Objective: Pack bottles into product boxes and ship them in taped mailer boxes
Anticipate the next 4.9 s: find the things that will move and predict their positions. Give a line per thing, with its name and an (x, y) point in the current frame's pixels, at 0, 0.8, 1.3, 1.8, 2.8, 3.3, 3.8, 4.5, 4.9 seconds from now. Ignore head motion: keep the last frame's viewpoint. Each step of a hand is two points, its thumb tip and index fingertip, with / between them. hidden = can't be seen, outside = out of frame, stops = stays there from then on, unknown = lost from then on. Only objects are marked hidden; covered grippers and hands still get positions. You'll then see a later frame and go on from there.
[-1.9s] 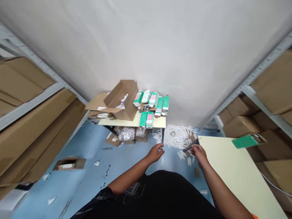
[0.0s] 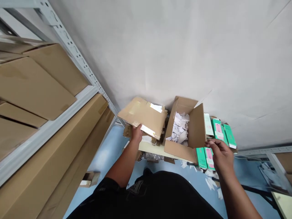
brown cardboard mailer box: (186, 138) outside outside outside outside outside outside outside outside
right hand: (210, 142)/(208, 142) outside outside unknown

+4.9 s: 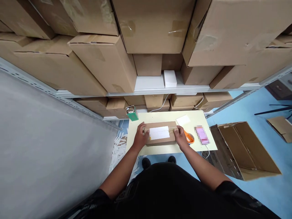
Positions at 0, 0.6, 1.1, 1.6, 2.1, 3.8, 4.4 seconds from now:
brown cardboard mailer box: (161, 133) (162, 136) (164, 136) (158, 137) (160, 139) (166, 136) (168, 135)
orange and blue tape dispenser: (189, 137) (189, 137) (184, 134) (165, 136) (161, 137) hidden (190, 139)
left hand: (147, 131)/(147, 126) (151, 136)/(154, 130) (157, 138)/(161, 138) (155, 134)/(158, 135) (149, 134)/(151, 136) (157, 147)/(154, 129) (157, 142)/(154, 128)
right hand: (174, 130)/(176, 127) (175, 135)/(175, 133) (186, 139)/(187, 138) (166, 134)/(171, 139) (161, 136)/(167, 139) unknown

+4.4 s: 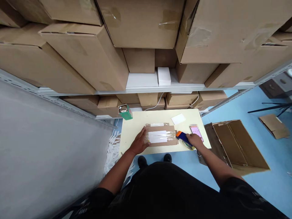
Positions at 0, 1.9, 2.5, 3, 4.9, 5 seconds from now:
brown cardboard mailer box: (161, 136) (159, 138) (162, 142) (161, 169) hidden hidden
left hand: (150, 143)/(147, 129) (144, 142)/(142, 137) (149, 142)/(141, 134) (128, 188)/(131, 179) unknown
right hand: (186, 134)/(188, 140) (175, 137)/(173, 133) (172, 141)/(173, 135) (169, 143)/(166, 140) outside outside

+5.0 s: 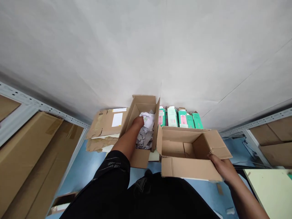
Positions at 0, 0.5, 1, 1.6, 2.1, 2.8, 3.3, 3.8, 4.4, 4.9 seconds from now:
brown cardboard mailer box: (189, 153) (179, 167) (221, 198) outside outside outside outside outside outside outside
crumpled white paper wad: (147, 120) (165, 182) (213, 192) outside outside outside outside outside outside outside
left hand: (146, 120)/(145, 119) (157, 154)/(162, 143) (187, 169)/(185, 147) outside outside outside outside outside outside outside
right hand: (209, 154)/(206, 150) (202, 169)/(203, 162) (240, 209)/(237, 195) outside outside outside outside outside outside outside

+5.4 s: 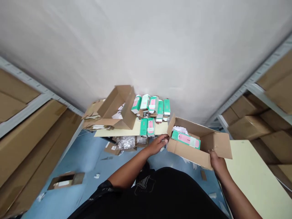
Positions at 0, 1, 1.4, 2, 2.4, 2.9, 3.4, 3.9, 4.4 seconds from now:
brown cardboard mailer box: (196, 143) (141, 121) (144, 123) (149, 127) (184, 146) (274, 199) outside outside outside
green and pink product box: (186, 140) (147, 126) (151, 130) (159, 135) (185, 151) (240, 183) (243, 183) (243, 183) hidden
crumpled white paper wad: (181, 130) (129, 112) hidden hidden hidden hidden hidden hidden hidden
crumpled white paper wad: hidden (127, 112) (118, 102) (156, 129) (182, 141) (242, 178) (251, 179) stops
left hand: (168, 141)/(171, 139) (125, 116)/(127, 113) (111, 104)/(114, 102) (133, 117)/(135, 109) (171, 133)/(173, 133) (238, 165)/(241, 161) (265, 163)/(274, 158) (272, 163)/(265, 159) (288, 164)/(274, 162)
right hand: (210, 150)/(209, 150) (156, 126)/(159, 128) unknown

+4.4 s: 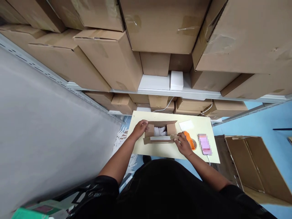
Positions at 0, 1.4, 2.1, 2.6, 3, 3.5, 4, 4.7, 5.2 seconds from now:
brown cardboard mailer box: (161, 132) (155, 137) (154, 139) (158, 137) (158, 135) (162, 133) (161, 133) (161, 131) (164, 130)
orange and blue tape dispenser: (190, 141) (168, 132) (157, 134) (160, 134) (158, 133) (192, 133) (186, 140) (190, 141) (186, 139)
left hand: (149, 122)/(149, 124) (150, 134)/(154, 135) (140, 134)/(142, 134) (144, 135)/(141, 130) (155, 144)/(150, 128) (154, 143)/(150, 127) (151, 138)/(149, 127) (150, 136)/(148, 129) (147, 138)/(147, 135)
right hand: (175, 139)/(175, 141) (170, 130)/(172, 132) (157, 132)/(160, 131) (159, 130)/(163, 130) (158, 130)/(162, 129) (192, 130)/(195, 131) (185, 133)/(187, 137) (173, 135)/(174, 130) (185, 144)/(187, 141)

